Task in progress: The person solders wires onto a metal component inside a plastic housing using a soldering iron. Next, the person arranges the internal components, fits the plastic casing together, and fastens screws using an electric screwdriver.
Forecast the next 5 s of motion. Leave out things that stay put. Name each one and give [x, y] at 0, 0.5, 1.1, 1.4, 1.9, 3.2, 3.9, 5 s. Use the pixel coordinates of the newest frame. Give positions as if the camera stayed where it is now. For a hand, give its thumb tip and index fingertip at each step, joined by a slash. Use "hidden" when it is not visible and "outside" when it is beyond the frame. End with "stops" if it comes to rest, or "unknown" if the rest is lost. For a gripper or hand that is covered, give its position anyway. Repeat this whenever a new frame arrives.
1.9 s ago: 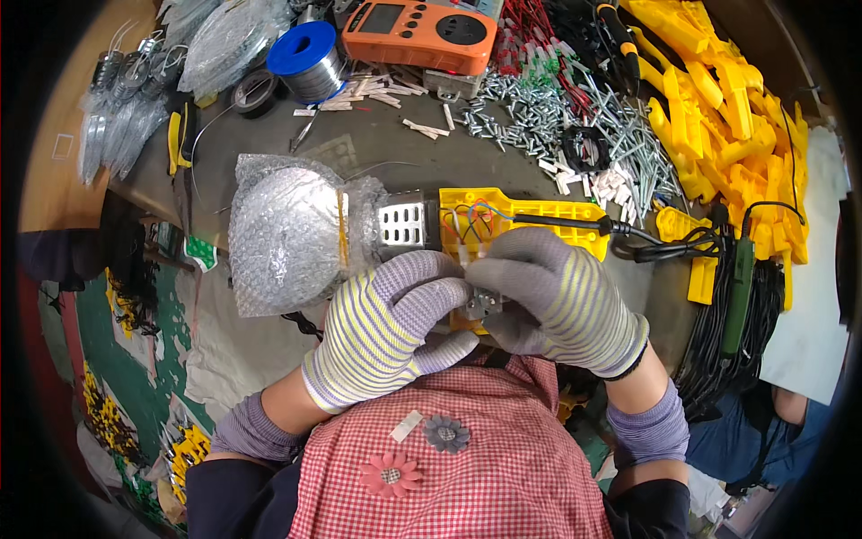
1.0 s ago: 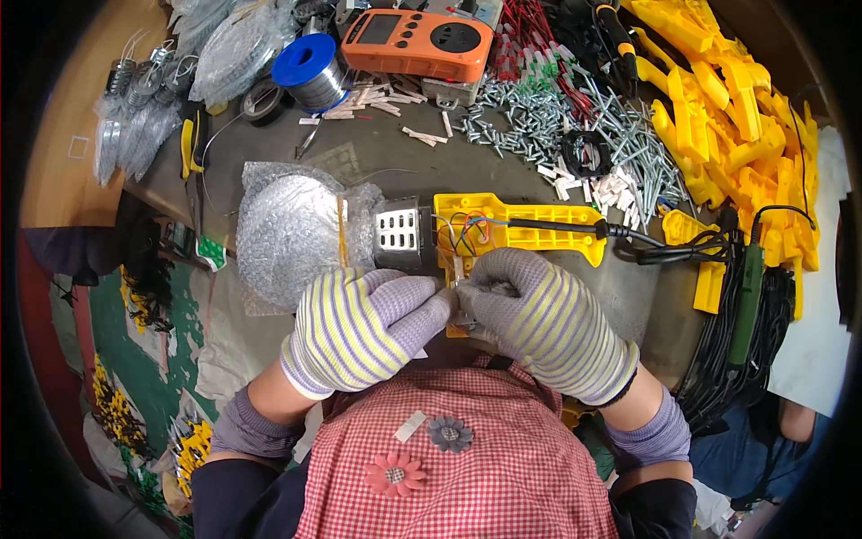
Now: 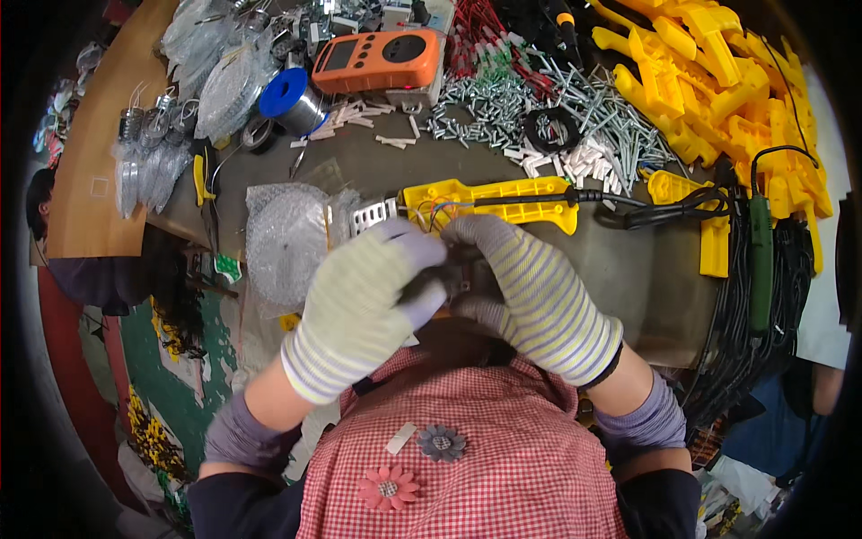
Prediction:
heating tool with yellow housing and bubble-wrapped plate: [391, 216] [391, 232] [386, 227] [385, 227] [398, 235] [402, 235] [393, 228] [390, 223]
small metal thermostat: [462, 280] [461, 296] [461, 302] [460, 305] [460, 309] [460, 305] [451, 301] [439, 306]
yellow plastic housing cover: [704, 212] [704, 212] [704, 212] [704, 212] [704, 212] [716, 177] [592, 423] [716, 211]
left hand: [436, 295]/[432, 257] [448, 336]/[436, 268] [446, 335]/[442, 279] [441, 330]/[444, 280] [441, 347]/[446, 279] [440, 341]/[439, 279] [429, 346]/[430, 279] [461, 268]/[484, 232]
right hand: [451, 310]/[446, 231] [551, 224]/[546, 166] [441, 234]/[445, 206] [440, 225]/[440, 197] [473, 253]/[469, 216] [729, 183]/[731, 146] [560, 342]/[549, 308] [691, 216]/[655, 164]

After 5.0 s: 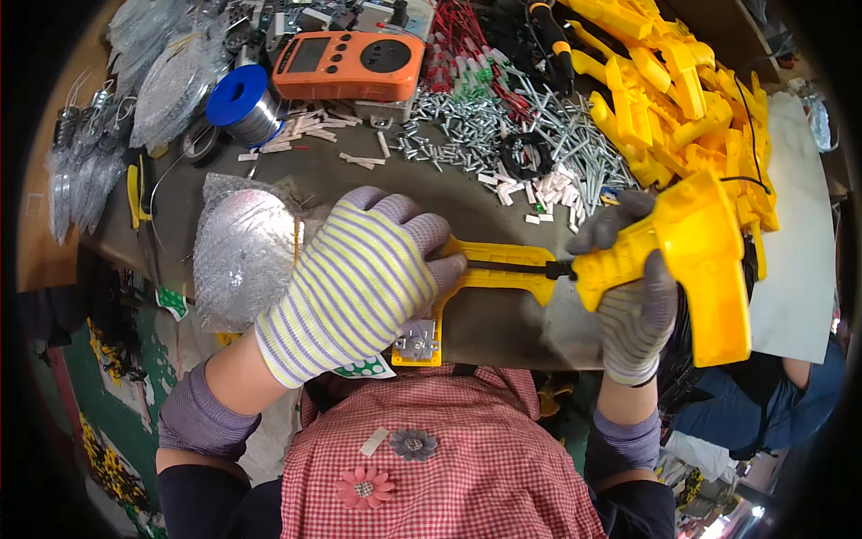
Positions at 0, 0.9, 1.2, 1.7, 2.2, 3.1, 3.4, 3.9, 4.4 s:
heating tool with yellow housing and bubble-wrapped plate: [374, 263] [341, 268] [321, 284] [369, 275] [358, 273] [378, 278] stops
yellow plastic housing cover: [684, 249] [439, 275] [433, 277] [433, 269] [437, 274] [445, 283] stops
long silver screw: hidden hidden hidden hidden hidden hidden hidden [583, 180] [520, 196]
left hand: [438, 299]/[459, 261] [368, 373]/[386, 337] [360, 380]/[376, 319] [407, 352]/[438, 216] [503, 360]/[529, 187] [540, 198]/[553, 156] [550, 160]/[543, 138] [499, 205]/[526, 168] [495, 215]/[497, 179]
right hand: [668, 259]/[630, 202] [433, 331]/[471, 211] [434, 326]/[472, 212] [462, 237]/[484, 207] [473, 239]/[485, 236] [581, 219]/[603, 179] [600, 213]/[620, 183] [581, 221]/[596, 169] [520, 229]/[516, 193]

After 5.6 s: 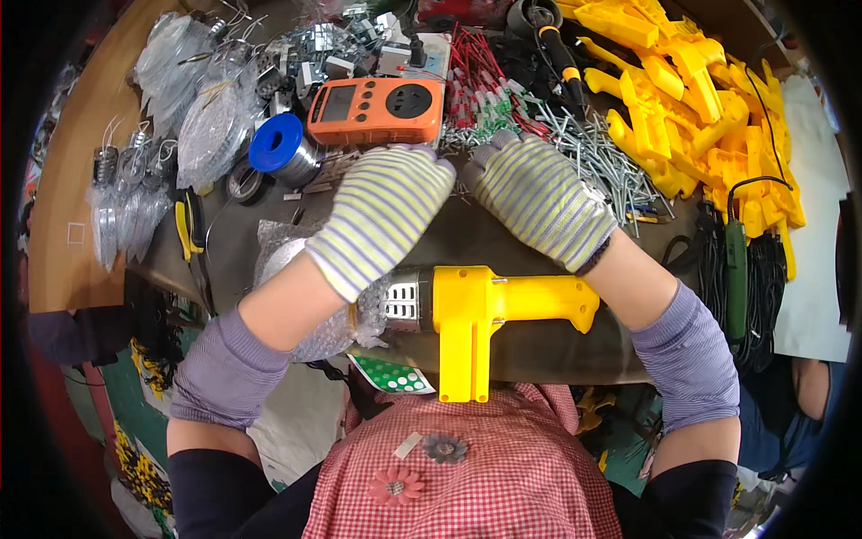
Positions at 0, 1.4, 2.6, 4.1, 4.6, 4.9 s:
heating tool with yellow housing and bubble-wrapped plate: [416, 300] [416, 300] [418, 298] [406, 297] [386, 297] [380, 295]
yellow plastic housing cover: [482, 307] [482, 307] [487, 303] [514, 306] [494, 306] [496, 296]
left hand: [423, 185]/[428, 173] [472, 223]/[461, 212] [446, 404]/[449, 380] [528, 327]/[531, 274] [505, 336]/[516, 270] [510, 321]/[516, 270]
right hand: [486, 187]/[485, 181] [597, 304]/[591, 279] [495, 411]/[486, 404] [564, 320]/[582, 303] [579, 319]/[598, 278] [530, 244]/[531, 237]

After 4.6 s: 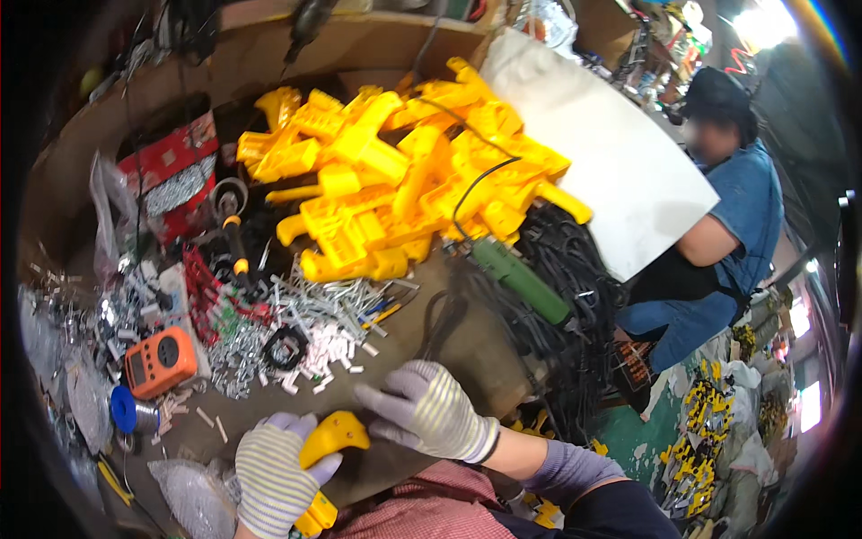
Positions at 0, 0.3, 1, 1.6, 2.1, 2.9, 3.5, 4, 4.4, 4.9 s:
heating tool with yellow housing and bubble-wrapped plate: [242, 485] [234, 483] [241, 476] [259, 472] [262, 471] [221, 465] [234, 470] [244, 475] [252, 478] [259, 468]
yellow plastic housing cover: [323, 451] [314, 444] [282, 461] [303, 461] [306, 464] [263, 461] [269, 423] [269, 431] [293, 454] [300, 450]
left hand: [337, 471]/[310, 422] [329, 460]/[305, 424] [315, 525]/[263, 444] [333, 526]/[255, 438] [333, 527]/[256, 437] [302, 524]/[241, 437] [294, 513]/[234, 433] [302, 524]/[233, 438] [322, 526]/[253, 441] [329, 527]/[253, 438]
right hand: [373, 431]/[356, 398] [310, 396]/[314, 387] [292, 409]/[298, 398] [286, 441]/[264, 425] [318, 458]/[286, 443] [287, 411]/[281, 397] [264, 389]/[274, 385] [273, 405]/[274, 393] [288, 397]/[296, 384] [292, 391]/[301, 382]

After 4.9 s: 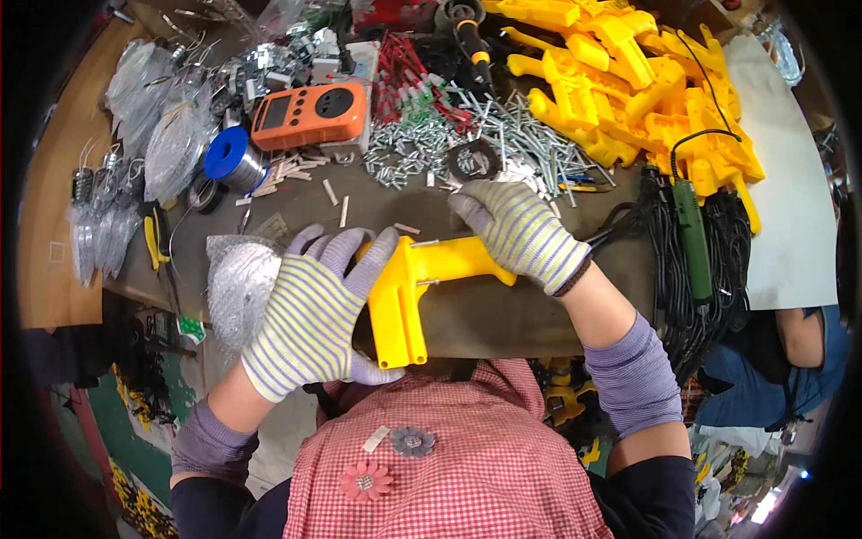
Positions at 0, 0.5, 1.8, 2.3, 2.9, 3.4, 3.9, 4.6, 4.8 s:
yellow plastic housing cover: [411, 275] [449, 266] [423, 283] stops
green electric screwdriver: [694, 243] [694, 243] [658, 237] [635, 257] [647, 209] [613, 181] [649, 205] [615, 257] [615, 259]
left hand: [394, 373]/[387, 232] [462, 299]/[457, 174] [463, 292]/[458, 251] [465, 290]/[455, 257] [472, 289]/[455, 258] stops
right hand: [452, 207]/[459, 207] [470, 210]/[475, 198] [667, 273]/[596, 166] [651, 321]/[591, 230] [673, 240]/[603, 160] [675, 231]/[589, 150] [789, 276]/[667, 60] [727, 329]/[606, 204] [698, 283]/[595, 237]

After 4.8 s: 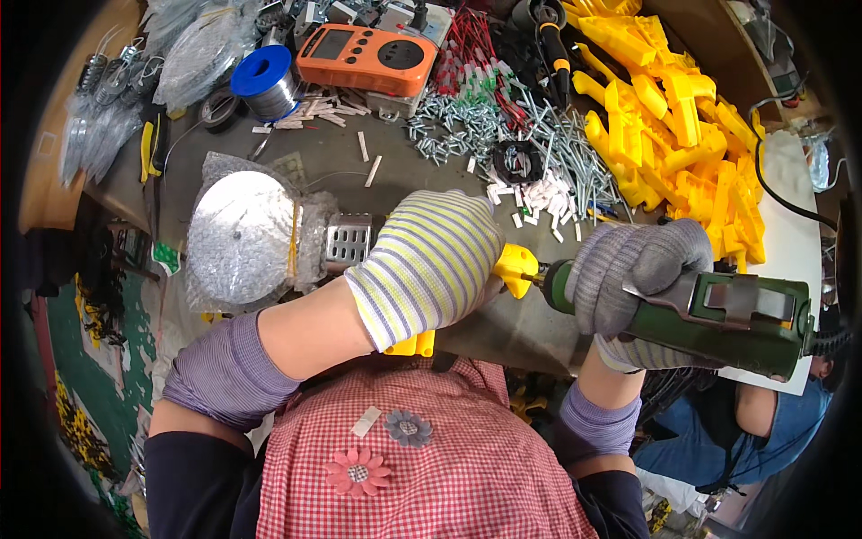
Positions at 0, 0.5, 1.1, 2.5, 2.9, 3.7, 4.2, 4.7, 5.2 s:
green electric screwdriver: [687, 313] [735, 299] [658, 271] [656, 274] [656, 274] [656, 274] [658, 270] [715, 283] [691, 234]
left hand: [482, 287]/[473, 252] [476, 297]/[480, 217] [394, 363]/[438, 212] [391, 353]/[432, 211] [399, 371]/[444, 214] [406, 355]/[453, 207] [479, 287]/[472, 247] [480, 287]/[469, 248] [482, 291]/[472, 254]
right hand: [721, 346]/[646, 280] [778, 333]/[746, 238] [651, 265]/[683, 250] [488, 215]/[494, 216] [486, 208]/[498, 209] [494, 229]/[492, 209] [642, 275]/[671, 254] [747, 307]/[727, 208] [753, 315]/[666, 132]

